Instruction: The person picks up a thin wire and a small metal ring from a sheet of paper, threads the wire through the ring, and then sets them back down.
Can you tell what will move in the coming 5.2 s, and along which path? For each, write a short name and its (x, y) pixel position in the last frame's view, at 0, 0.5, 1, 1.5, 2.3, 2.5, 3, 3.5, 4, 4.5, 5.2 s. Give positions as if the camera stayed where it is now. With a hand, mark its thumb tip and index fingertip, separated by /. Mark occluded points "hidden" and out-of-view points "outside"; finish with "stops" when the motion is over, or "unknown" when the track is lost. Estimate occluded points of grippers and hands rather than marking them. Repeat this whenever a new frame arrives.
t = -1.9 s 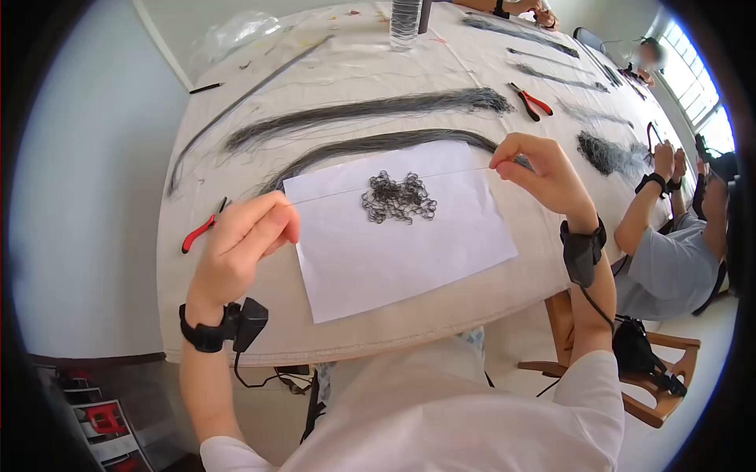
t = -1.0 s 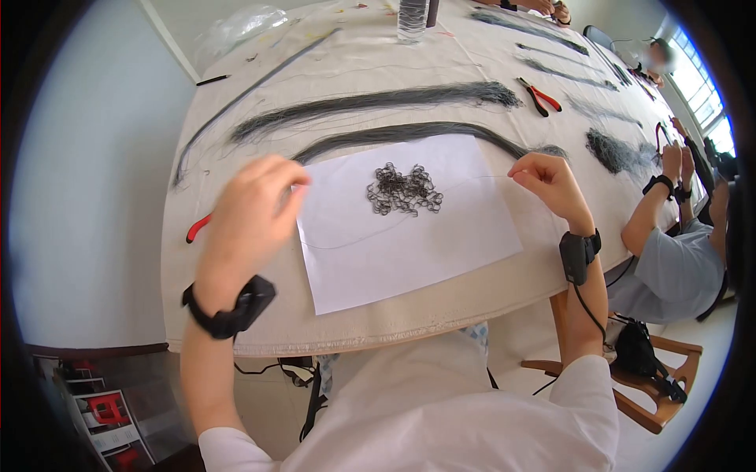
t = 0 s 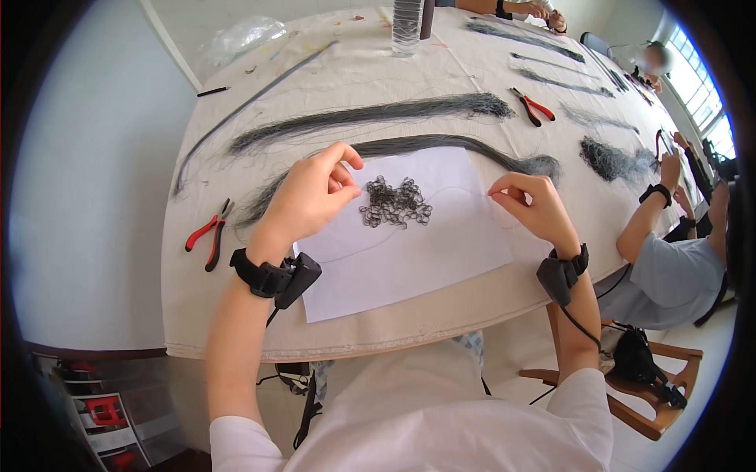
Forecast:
thin gray wire: (399, 229) (368, 247) (368, 248) (374, 247) (365, 249) (365, 251) (371, 241) (380, 235) (372, 250) (377, 244) (388, 183)
small metal hook ring: (359, 190) (374, 195) (367, 188) (376, 195) (370, 179) (377, 184) (327, 163) (333, 164) (338, 169) (326, 162) (342, 160)
left hand: (355, 190)/(353, 173) (373, 203)/(369, 189) (366, 187)/(363, 181) (367, 194)/(372, 190) (361, 174)/(372, 170) (369, 183)/(380, 182) (316, 158)/(323, 159) (323, 163)/(328, 163) (329, 167)/(336, 167) (316, 162)/(323, 162) (328, 162)/(330, 160)
right hand: (502, 199)/(499, 197) (405, 194)/(399, 186) (395, 199)/(391, 195) (388, 198)/(388, 203) (398, 193)/(372, 157) (395, 187)/(366, 124) (422, 139)/(413, 131) (452, 121)/(451, 128) (395, 178)/(384, 172) (431, 129)/(426, 138) (419, 154)/(420, 145)

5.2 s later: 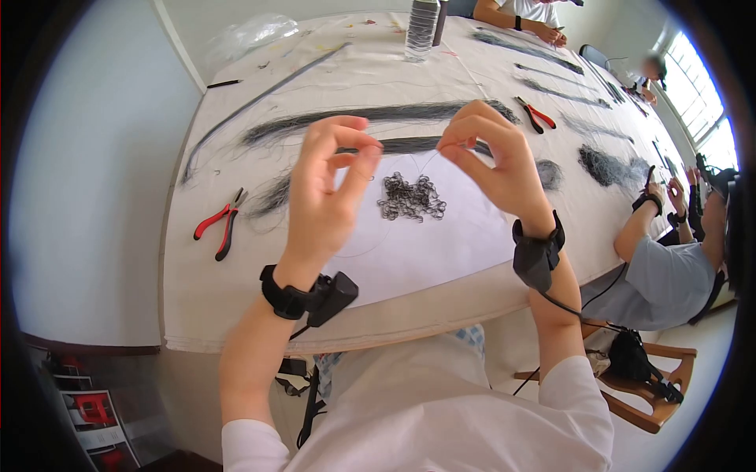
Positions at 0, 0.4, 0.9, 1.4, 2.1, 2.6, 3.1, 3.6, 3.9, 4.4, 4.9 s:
thin gray wire: (421, 172) (396, 161) (414, 176) (411, 178) (419, 166) (415, 160) (404, 161) (417, 150) (404, 153) (462, 191) (402, 168)
small metal hook ring: (380, 147) (391, 159) (412, 177) (409, 175) (405, 173) (384, 159) (295, 121) (287, 127) (306, 130) (398, 172) (398, 172)
left hand: (368, 148)/(368, 147) (379, 160)/(386, 161) (407, 179)/(404, 182) (403, 179)/(405, 183) (399, 176)/(394, 182) (380, 164)/(375, 176) (289, 120)/(291, 131) (280, 125)/(281, 131) (300, 127)/(300, 136) (392, 175)/(385, 179) (387, 179)/(383, 176)
right hand: (448, 148)/(450, 140) (415, 165)/(415, 155) (435, 172)/(430, 162) (426, 181)/(426, 173) (440, 166)/(441, 157) (399, 218)/(391, 206) (571, 154)/(559, 175) (631, 136)/(616, 154) (594, 117)/(575, 120) (449, 150)/(439, 134) (427, 166)/(422, 157)

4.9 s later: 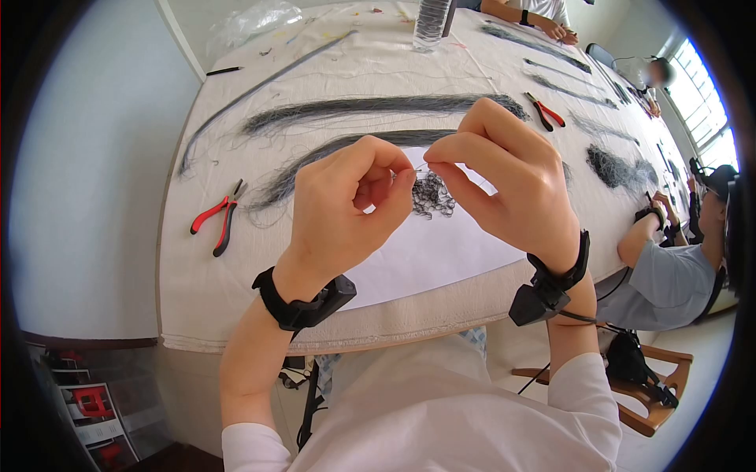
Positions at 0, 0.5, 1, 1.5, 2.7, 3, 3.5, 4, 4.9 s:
thin gray wire: (421, 168) (420, 168) (418, 169) (416, 172) (421, 174) (420, 175) (423, 174) (447, 176) (470, 138)
small metal hook ring: (415, 171) (415, 172) (414, 170) (414, 171) (418, 173) (418, 174) (421, 174) (420, 178) (445, 140)
left hand: (403, 178)/(399, 175) (401, 179)/(398, 174) (403, 179)/(397, 178) (403, 179)/(399, 176) (406, 180)/(403, 183) (407, 182)/(404, 185) (404, 182)/(409, 178) (397, 186)/(404, 179) (422, 147)/(430, 139)
right hand: (446, 166)/(444, 157) (450, 172)/(446, 163) (437, 170)/(432, 157) (438, 175)/(433, 164) (439, 175)/(435, 163) (438, 178)/(434, 167) (444, 174)/(440, 169) (443, 183)/(435, 168) (463, 150)/(462, 122)

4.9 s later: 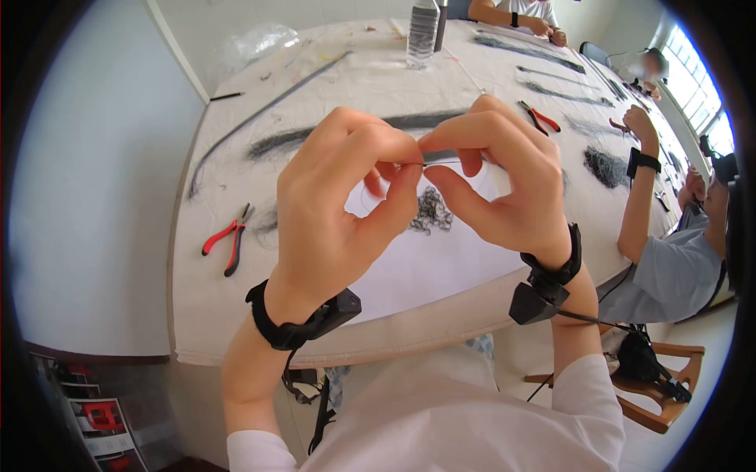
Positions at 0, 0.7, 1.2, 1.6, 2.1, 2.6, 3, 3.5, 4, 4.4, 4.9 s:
thin gray wire: (446, 160) (469, 161) (456, 160) (458, 154) (452, 157) (453, 153) (475, 144) (462, 150) (421, 131) (412, 128) (479, 177)
small metal hook ring: (423, 164) (458, 163) (453, 158) (455, 152) (451, 154) (451, 152) (448, 150) (451, 145) (418, 118) (408, 116) (457, 164)
left hand: (404, 172)/(408, 165) (430, 164)/(438, 155) (428, 161)/(439, 149) (432, 162)/(438, 149) (429, 154)/(423, 151) (431, 160)/(430, 152) (420, 159)/(438, 145) (427, 153)/(431, 142) (404, 125)/(397, 125) (396, 130)/(390, 131) (417, 157)/(427, 155)
right hand: (443, 171)/(437, 147) (489, 172)/(491, 151) (475, 164)/(475, 142) (477, 159)/(478, 133) (473, 162)/(470, 135) (470, 157)/(471, 132) (488, 158)/(486, 127) (478, 148)/(487, 141) (449, 156)/(445, 144) (446, 164)/(442, 134) (462, 146)/(463, 126)

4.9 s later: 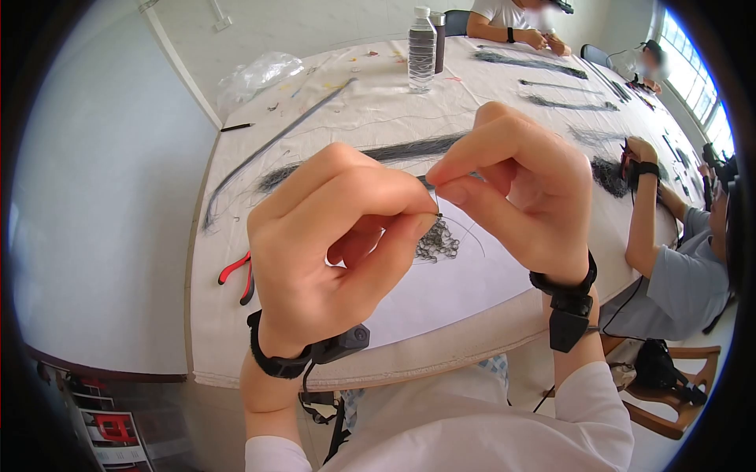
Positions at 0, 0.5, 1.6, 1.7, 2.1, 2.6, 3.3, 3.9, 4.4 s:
thin gray wire: (461, 224) (422, 193) (421, 182) (424, 186) (492, 253) (482, 226) (451, 209) (456, 201) (479, 238)
small metal hook ring: (438, 215) (413, 193) (401, 177) (411, 184) (430, 197) (454, 213) (431, 207) (444, 197) hidden
left hand: (401, 209)/(407, 210) (375, 194)/(383, 191) (379, 180)/(383, 186) (391, 187)/(393, 190) (410, 211)/(416, 210) (425, 211)/(426, 207) (402, 204)/(406, 202) (416, 203)/(417, 194) (426, 212)/(435, 204)
right hand: (447, 191)/(444, 175) (430, 204)/(430, 207) (460, 251)/(431, 196) (467, 260)/(435, 197) (467, 224)/(454, 202) (460, 186)/(468, 167) (456, 245)/(456, 226) (486, 266)/(468, 213) (456, 202)/(470, 173)

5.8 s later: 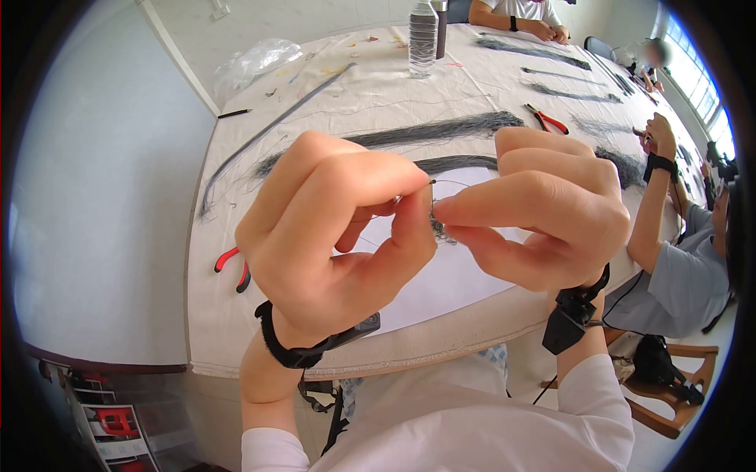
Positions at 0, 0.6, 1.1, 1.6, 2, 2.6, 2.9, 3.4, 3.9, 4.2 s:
thin gray wire: (452, 183) (466, 186) (493, 217) (483, 203) (450, 182) (480, 207) (488, 214) (446, 179) (468, 178) (442, 178)
small metal hook ring: (431, 182) (447, 180) (456, 189) (464, 198) (438, 177) (457, 190) (462, 197) (429, 171) (451, 188) (436, 175)
left hand: (407, 180)/(410, 183) (407, 180)/(424, 180) (420, 192)/(438, 189) (429, 186)/(439, 187) (404, 170)/(408, 175) (412, 182)/(431, 183) (429, 188)/(431, 189) (388, 164)/(403, 164) (414, 175)/(425, 181) (406, 166)/(404, 167)
right hand: (472, 221)/(460, 204) (478, 268)/(466, 197) (482, 223)/(498, 165) (460, 171)/(461, 155) (455, 210)/(445, 196) (482, 163)/(482, 147) (460, 159)/(455, 145) (441, 214)/(436, 209) (469, 144)/(468, 133) (443, 168)/(442, 162)

